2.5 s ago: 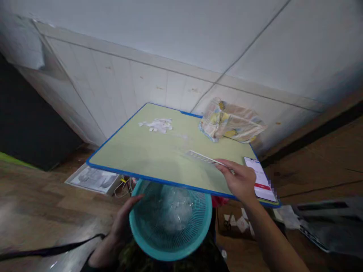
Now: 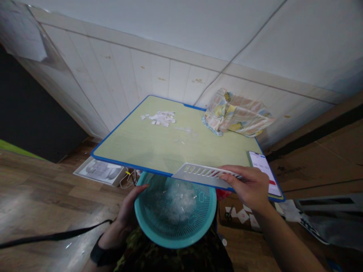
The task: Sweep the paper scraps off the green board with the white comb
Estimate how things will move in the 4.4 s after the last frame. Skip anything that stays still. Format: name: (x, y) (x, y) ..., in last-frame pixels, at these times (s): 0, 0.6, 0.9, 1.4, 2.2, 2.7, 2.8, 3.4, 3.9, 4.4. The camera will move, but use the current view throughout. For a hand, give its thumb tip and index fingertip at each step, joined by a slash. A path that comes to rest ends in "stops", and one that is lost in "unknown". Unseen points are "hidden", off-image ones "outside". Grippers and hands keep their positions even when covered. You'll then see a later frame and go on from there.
white slotted comb: (205, 175) (211, 147) (212, 147) (208, 153) (212, 161) (204, 176) (204, 178) (206, 171) (201, 167) (207, 171)
right hand: (219, 174)/(216, 172) (222, 149)/(219, 145) (223, 150)/(220, 147) (221, 154)/(217, 151) (224, 165)/(220, 163) (222, 178)/(215, 177) (221, 179)/(215, 178) (219, 171)/(216, 169) (216, 172)/(211, 171) (223, 171)/(218, 169)

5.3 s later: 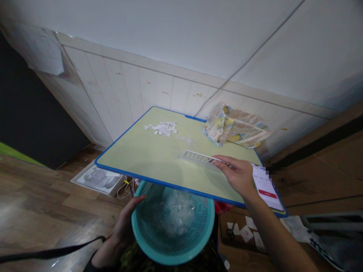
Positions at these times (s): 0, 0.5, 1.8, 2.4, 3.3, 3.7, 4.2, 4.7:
white slotted comb: (204, 160) (206, 159) (205, 162) (199, 165) (198, 176) (200, 187) (206, 173) (203, 155)
right hand: (216, 160)/(212, 157) (215, 159)/(213, 156) (218, 165)/(214, 163) (211, 166)/(207, 165) (211, 179)/(206, 177) (216, 188)/(209, 186) (221, 174)/(217, 172) (213, 157)/(211, 154)

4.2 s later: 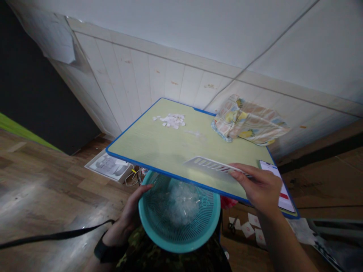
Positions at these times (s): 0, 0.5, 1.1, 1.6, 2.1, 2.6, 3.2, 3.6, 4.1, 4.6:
white slotted comb: (216, 167) (212, 149) (209, 158) (213, 170) (221, 170) (222, 179) (223, 183) (223, 185) (213, 150) (206, 142)
right hand: (232, 170)/(228, 167) (224, 152)/(221, 148) (221, 160)/(217, 157) (227, 171)/(224, 169) (238, 173)/(235, 170) (238, 182)/(235, 178) (240, 185)/(238, 180) (240, 187)/(238, 182) (228, 154)/(227, 149) (216, 142)/(213, 138)

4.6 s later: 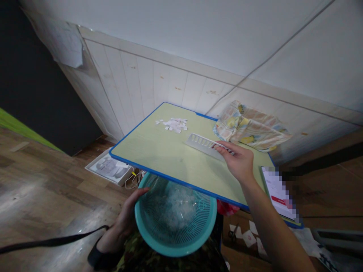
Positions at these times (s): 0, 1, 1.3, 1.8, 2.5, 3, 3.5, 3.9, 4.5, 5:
white slotted comb: (208, 147) (206, 161) (199, 166) (204, 178) (199, 176) (216, 148) (205, 142) (213, 153) (200, 150) (217, 155)
right hand: (218, 147)/(216, 143) (217, 161)/(214, 159) (213, 167)/(210, 165) (222, 180)/(218, 178) (216, 176)/(212, 175) (228, 150)/(227, 147) (214, 144)/(211, 140) (224, 155)/(222, 151) (209, 153)/(207, 149) (227, 158)/(224, 154)

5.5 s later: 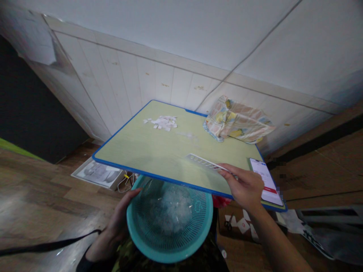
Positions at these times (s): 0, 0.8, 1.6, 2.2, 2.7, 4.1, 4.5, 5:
white slotted comb: (210, 165) (212, 150) (192, 160) (192, 181) (223, 146) (209, 145) (209, 141) (202, 144)
left hand: (143, 192)/(151, 187) (143, 193)/(150, 186) (139, 192)/(148, 186) (141, 193)/(145, 196) (141, 193)/(147, 191) (141, 195)/(148, 187) stops
right hand: (221, 170)/(216, 167) (223, 154)/(220, 150) (205, 164)/(198, 162) (209, 181)/(202, 180) (233, 149)/(233, 144) (220, 147)/(219, 143) (220, 143)/(218, 139) (213, 145)/(211, 142)

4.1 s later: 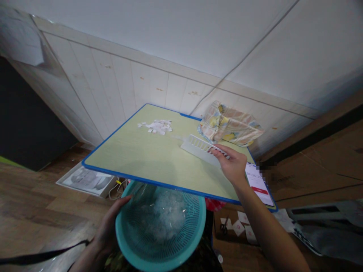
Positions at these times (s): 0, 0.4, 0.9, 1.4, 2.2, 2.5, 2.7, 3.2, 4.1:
white slotted comb: (203, 148) (204, 145) (196, 148) (194, 148) (206, 155) (206, 154) (205, 152) (203, 160) (188, 158)
left hand: (135, 201)/(142, 193) (135, 201)/(142, 193) (136, 201)/(143, 192) (135, 201)/(141, 191) (134, 201)/(143, 194) (135, 200)/(142, 194) (133, 201)/(139, 197) (135, 201)/(136, 199) (135, 200)/(139, 198)
right hand: (214, 150)/(213, 146) (213, 146)/(212, 143) (207, 148)/(205, 145) (205, 150)/(203, 146) (217, 156)/(215, 152) (217, 156)/(215, 152) (215, 154)/(211, 151) (214, 159)/(211, 157) (199, 161)/(195, 159)

